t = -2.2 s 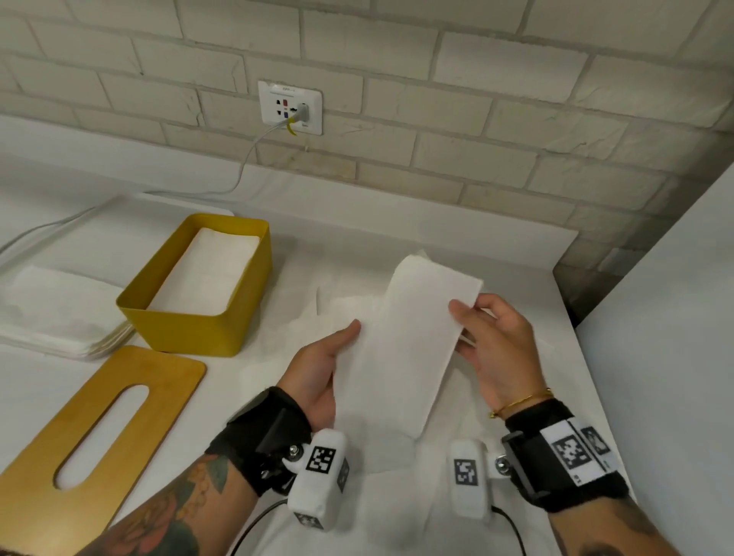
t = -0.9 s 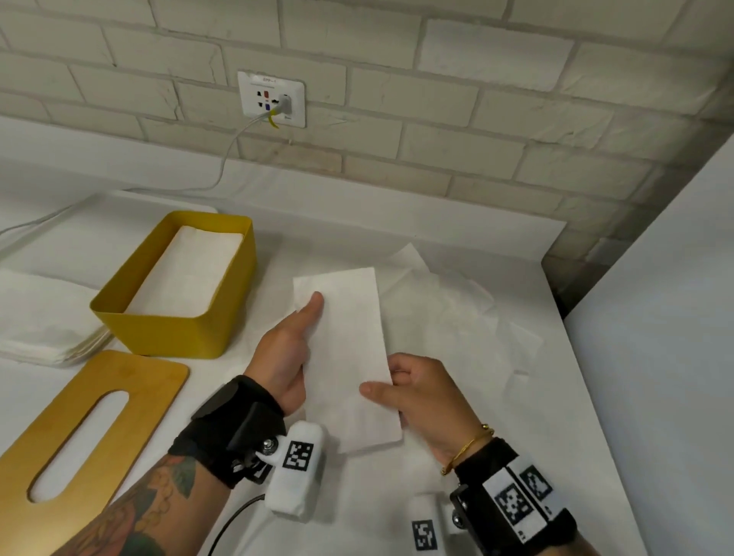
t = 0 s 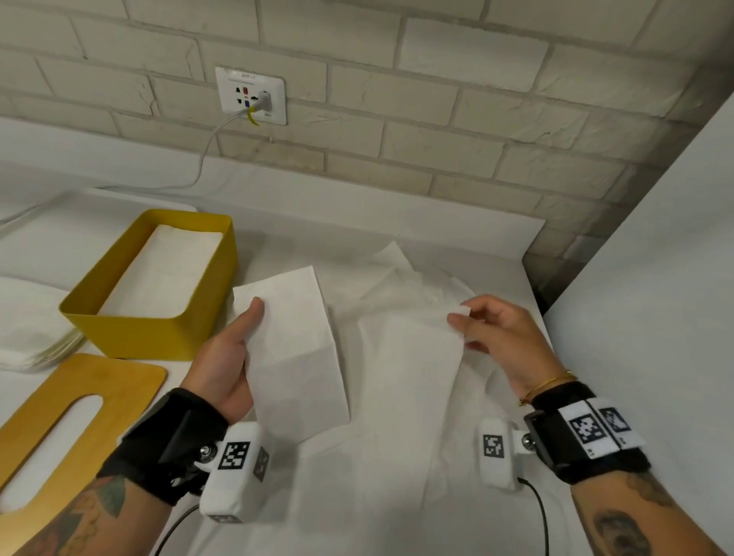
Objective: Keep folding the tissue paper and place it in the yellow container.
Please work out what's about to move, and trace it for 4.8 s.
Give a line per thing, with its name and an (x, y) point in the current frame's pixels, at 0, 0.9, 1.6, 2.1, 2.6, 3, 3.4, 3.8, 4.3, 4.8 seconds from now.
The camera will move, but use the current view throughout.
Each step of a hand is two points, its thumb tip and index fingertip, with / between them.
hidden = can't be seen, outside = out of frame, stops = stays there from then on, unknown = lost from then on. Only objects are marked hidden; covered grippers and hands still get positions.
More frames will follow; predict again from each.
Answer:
stack of folded white tissues: (294, 353) (314, 341) hidden hidden (343, 396) (351, 395) (340, 368) (318, 354) (302, 356) (303, 361)
white tissue sheet: (294, 353) (314, 341) hidden hidden hidden hidden hidden hidden hidden hidden
white tissue sheet: (411, 384) (423, 253) (379, 390) (378, 395) (343, 392) (352, 394) (340, 368) (318, 354) (302, 356) (303, 361)
left hand: (263, 302)/(296, 308) (285, 291)/(316, 299) (301, 322)/(351, 335) (310, 320)/(348, 337) (331, 344)/(346, 348) (328, 332)/(360, 346) (317, 308)/(334, 313) (306, 312)/(322, 316) (283, 315)/(299, 313) (288, 319)/(303, 318)
right hand: (449, 320)/(456, 317) (466, 191)/(449, 188) (434, 302)/(433, 304) (418, 363)/(415, 351) (368, 380)/(363, 370) (380, 346)/(383, 343) (348, 370)/(349, 350) (334, 406)/(321, 399) (444, 332)/(445, 309) (442, 337)/(462, 299)

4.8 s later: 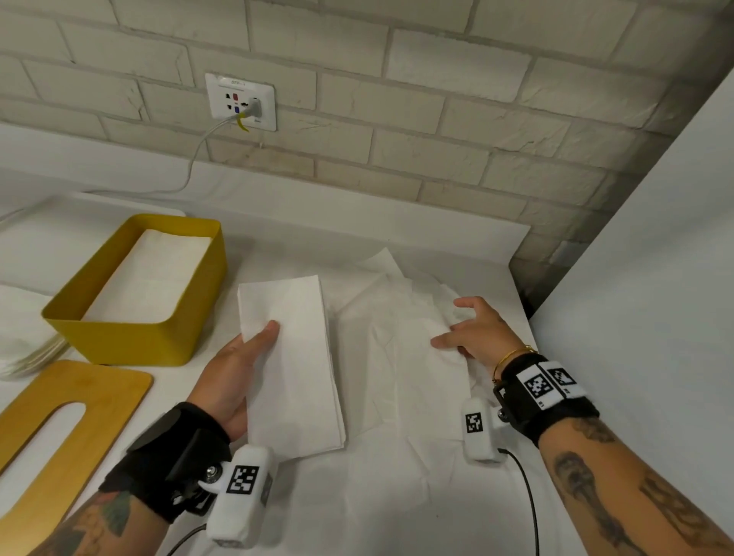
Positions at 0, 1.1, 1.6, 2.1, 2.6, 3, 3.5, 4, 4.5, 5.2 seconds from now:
stack of folded white tissues: (291, 366) (347, 365) (325, 353) (295, 343) (290, 348) (303, 349) (258, 335) (266, 348) (261, 352) (264, 356)
white tissue sheet: (430, 361) (347, 364) (325, 353) (294, 343) (290, 347) (303, 349) (257, 335) (266, 348) (260, 352) (263, 356)
white tissue sheet: hidden hidden hidden (403, 355) (406, 346) (430, 255) (380, 317) (409, 327) (370, 354) (363, 348)
left hand: (276, 324)/(292, 322) (301, 302)/(342, 317) (298, 301)/(324, 307) (264, 295)/(282, 297) (258, 301)/(277, 303) (271, 302)/(291, 308) (214, 294)/(232, 290) (230, 305)/(247, 302) (227, 310)/(243, 306) (229, 312)/(245, 310)
right hand: (430, 341)/(449, 303) (358, 325)/(379, 294) (328, 371)/(360, 321) (413, 336)/(415, 337) (407, 306)/(413, 308) (449, 226)/(469, 228) (379, 277)/(389, 278) (440, 329)/(447, 333) (408, 345)/(423, 333) (386, 345)/(402, 320)

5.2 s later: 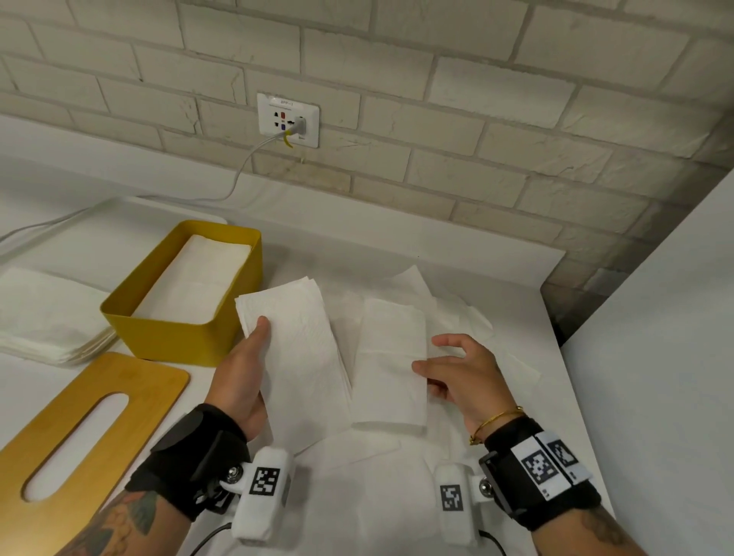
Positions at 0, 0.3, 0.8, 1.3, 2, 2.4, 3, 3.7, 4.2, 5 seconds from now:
stack of folded white tissues: (296, 363) (300, 366) (312, 323) hidden hidden (338, 327) (341, 356) (367, 380) (368, 360) (269, 334)
white tissue sheet: (391, 363) (405, 339) (385, 319) (384, 384) (389, 392) (397, 400) (413, 391) (372, 373) (368, 360) hidden
left hand: (267, 318)/(281, 318) (269, 321)/(284, 319) (305, 318)/(346, 327) (313, 325)/(352, 336) (347, 400)/(348, 351) (344, 403)/(350, 346) (328, 332)/(343, 324) (331, 302)/(369, 312) (344, 299)/(368, 305) (234, 313)/(236, 303)
right hand: (414, 363)/(431, 339) (419, 295)/(417, 263) (447, 260)/(445, 237) (465, 374)/(450, 366) (438, 380)/(444, 352) (459, 375)/(448, 367) (466, 376)/(456, 350) (376, 319)/(389, 288) (367, 340)/(409, 292) (275, 333)/(270, 312)

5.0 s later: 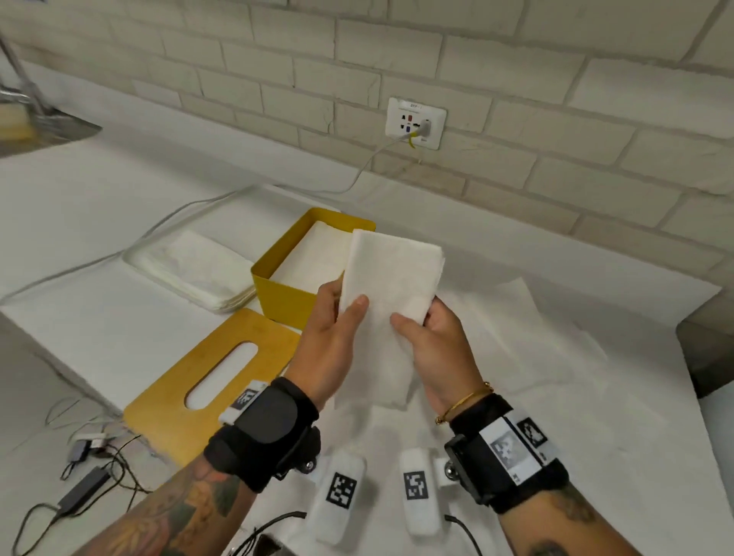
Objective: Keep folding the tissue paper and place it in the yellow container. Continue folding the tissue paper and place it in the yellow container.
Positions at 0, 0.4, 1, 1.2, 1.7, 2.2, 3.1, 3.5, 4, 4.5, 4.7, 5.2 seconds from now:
stack of folded white tissues: (385, 315) (313, 325) (322, 306) (326, 330) (336, 285) (315, 243) (304, 240) (313, 256) stops
white tissue sheet: hidden hidden hidden hidden hidden hidden hidden hidden (404, 331) (380, 306) (380, 288) (399, 361)
left hand: (361, 290)/(361, 282) (306, 347)/(294, 323) (302, 338)/(296, 318) (316, 351)/(307, 336) (290, 320)/(283, 287) (272, 260)/(288, 264) (302, 304)/(299, 300) (305, 300)/(300, 302) (301, 302)/(285, 311) (307, 296)/(314, 300) (336, 274)/(342, 273) (376, 350)/(391, 329)
right hand: (390, 315)/(387, 296) (325, 343)/(323, 309) (332, 327)/(334, 297) (331, 351)/(331, 321) (365, 260)/(360, 243) (353, 220)/(363, 210) (298, 259)/(295, 261) (312, 245)/(320, 240) (411, 296)/(419, 318) (389, 276)/(398, 277) (413, 262)/(420, 251) (434, 347)/(443, 329)

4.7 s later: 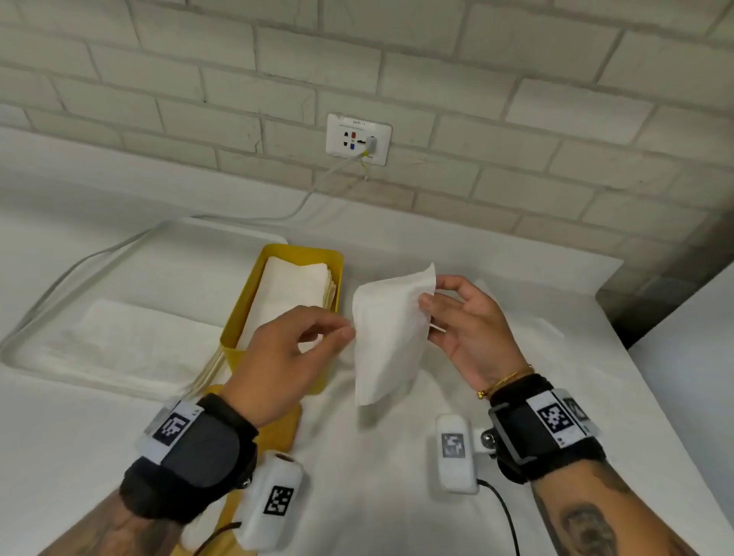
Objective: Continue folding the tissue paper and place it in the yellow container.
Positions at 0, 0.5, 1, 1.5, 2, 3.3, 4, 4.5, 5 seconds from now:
white tissue sheet: (390, 332) (426, 405) (387, 396) (384, 406) (389, 426) (388, 412) (383, 430) hidden hidden
white tissue sheet: hidden hidden hidden hidden hidden (481, 398) (437, 376) (409, 414) (394, 405)
left hand: (348, 332)/(351, 328) (405, 402)/(409, 372) (381, 357)/(399, 358) (373, 357)/(389, 352) (381, 374)/(399, 372) (379, 363)/(394, 359) (387, 360)/(412, 357) (359, 339)/(407, 354) (380, 352)/(399, 362)
right hand: (421, 300)/(423, 286) (457, 382)/(461, 361) (403, 409)/(414, 379) (508, 395)/(506, 398) (536, 364)/(544, 362) (477, 349)/(499, 350) (458, 350)/(459, 322) (429, 388)/(435, 369) (414, 458)/(429, 416)

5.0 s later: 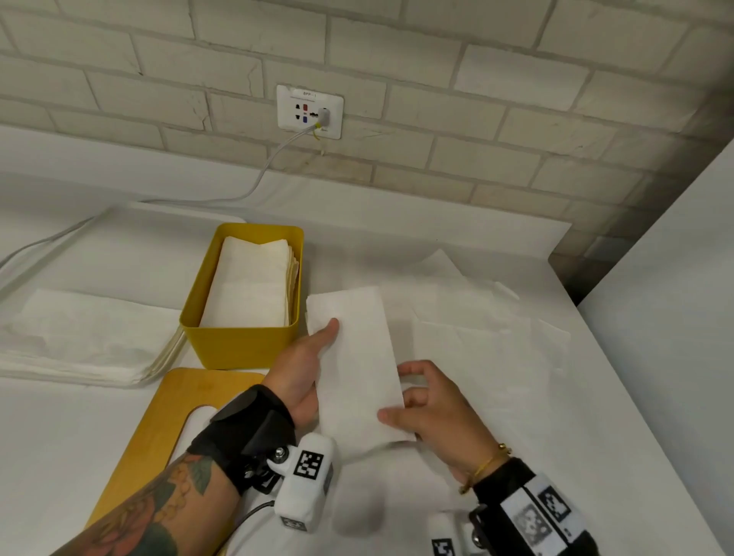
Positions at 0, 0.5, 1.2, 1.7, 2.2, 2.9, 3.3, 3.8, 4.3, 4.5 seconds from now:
white tissue sheet: (358, 369) (357, 381) (354, 395) (360, 369) (371, 355) hidden hidden hidden hidden hidden
white tissue sheet: hidden (448, 361) (424, 359) (460, 260) (436, 276) (382, 362) (367, 358) (368, 357) (364, 362) (370, 414)
white tissue sheet: hidden hidden hidden hidden hidden hidden hidden (475, 382) (446, 340) (406, 314)
left hand: (341, 319)/(361, 328) (335, 329)/(352, 330) (331, 342)/(350, 345) (342, 319)/(362, 324) (349, 299)/(371, 303) (354, 301)/(385, 311) (340, 298)/(369, 311) (342, 303)/(364, 312) (342, 306)/(365, 317) (350, 304)/(379, 313)
right hand: (379, 416)/(393, 376) (434, 331)/(440, 323) (401, 328)/(408, 319) (487, 222)/(494, 210) (461, 248)/(462, 235) (397, 303)/(400, 299) (386, 404)/(409, 359) (487, 350)/(503, 339) (470, 322)/(469, 292) (444, 306)/(434, 273)

